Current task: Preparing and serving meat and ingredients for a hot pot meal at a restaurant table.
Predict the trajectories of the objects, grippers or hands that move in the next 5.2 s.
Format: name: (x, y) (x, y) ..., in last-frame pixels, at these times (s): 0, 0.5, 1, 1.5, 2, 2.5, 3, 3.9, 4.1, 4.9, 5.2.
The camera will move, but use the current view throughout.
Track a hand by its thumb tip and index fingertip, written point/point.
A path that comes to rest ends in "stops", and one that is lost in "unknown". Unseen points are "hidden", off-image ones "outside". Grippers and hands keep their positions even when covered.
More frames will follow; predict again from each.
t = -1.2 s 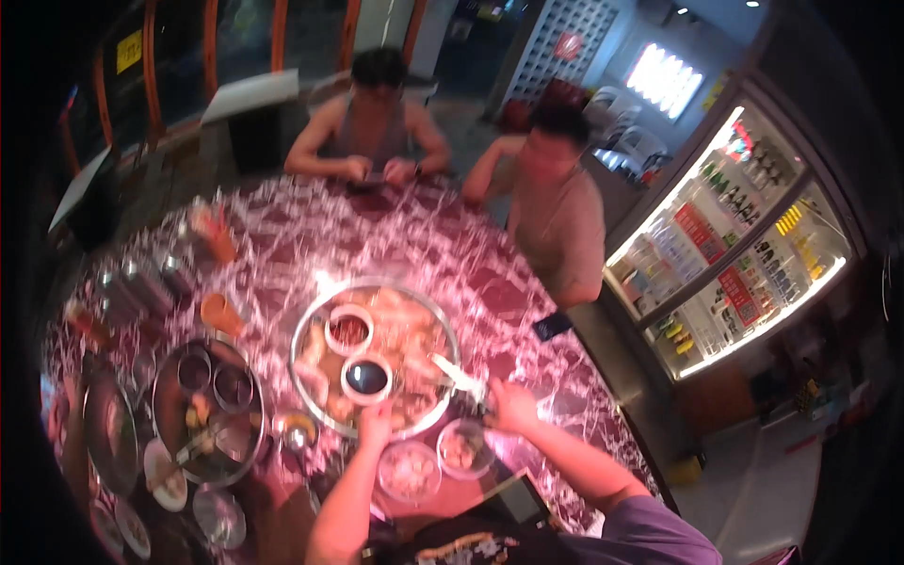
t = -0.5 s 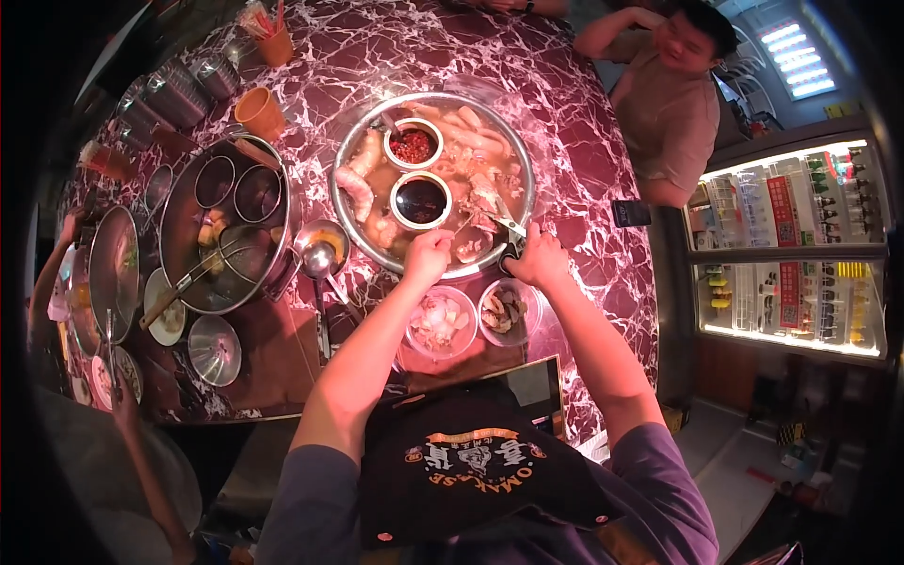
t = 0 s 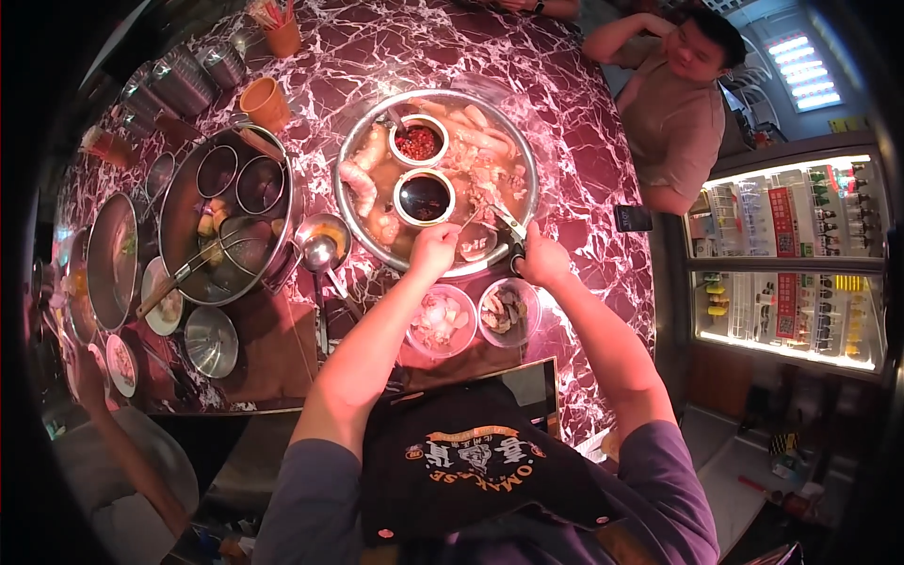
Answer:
black-handled kitchen scissors: (513, 229) (520, 234) (518, 238) (525, 234) (516, 230) (531, 240) (517, 244) (518, 236) (517, 235) (527, 235) (518, 217)
right hand: (521, 260)/(535, 236) (533, 264)/(542, 240) (530, 268)/(539, 247) (535, 269)/(554, 242) (521, 260)/(538, 234) (551, 280)/(560, 254) (526, 275)/(539, 252) (516, 263)/(540, 240) (515, 261)/(538, 240) (543, 269)/(553, 247) (527, 254)/(543, 225)

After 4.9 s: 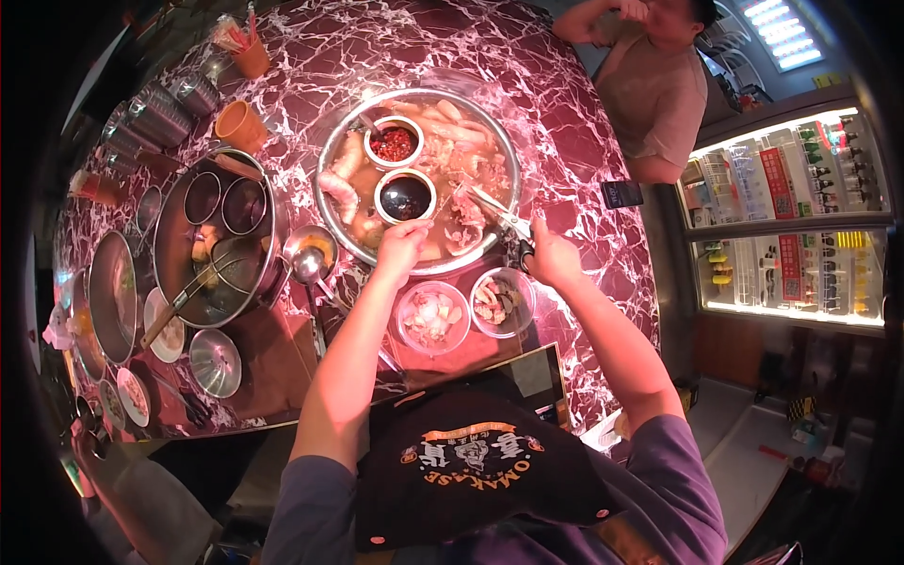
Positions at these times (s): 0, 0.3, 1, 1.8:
black-handled kitchen scissors: (513, 223) (502, 205) (526, 241) (500, 355)
thin bamboo skewer: (436, 213) (443, 225) (407, 191) (454, 341)
left hand: (427, 229)/(433, 223) (428, 241)/(435, 236) (389, 217)/(397, 212) (439, 354)/(449, 353)
right hand: (532, 256)/(541, 232) (515, 241)/(529, 210) (532, 275)/(545, 249) (511, 370)/(493, 362)

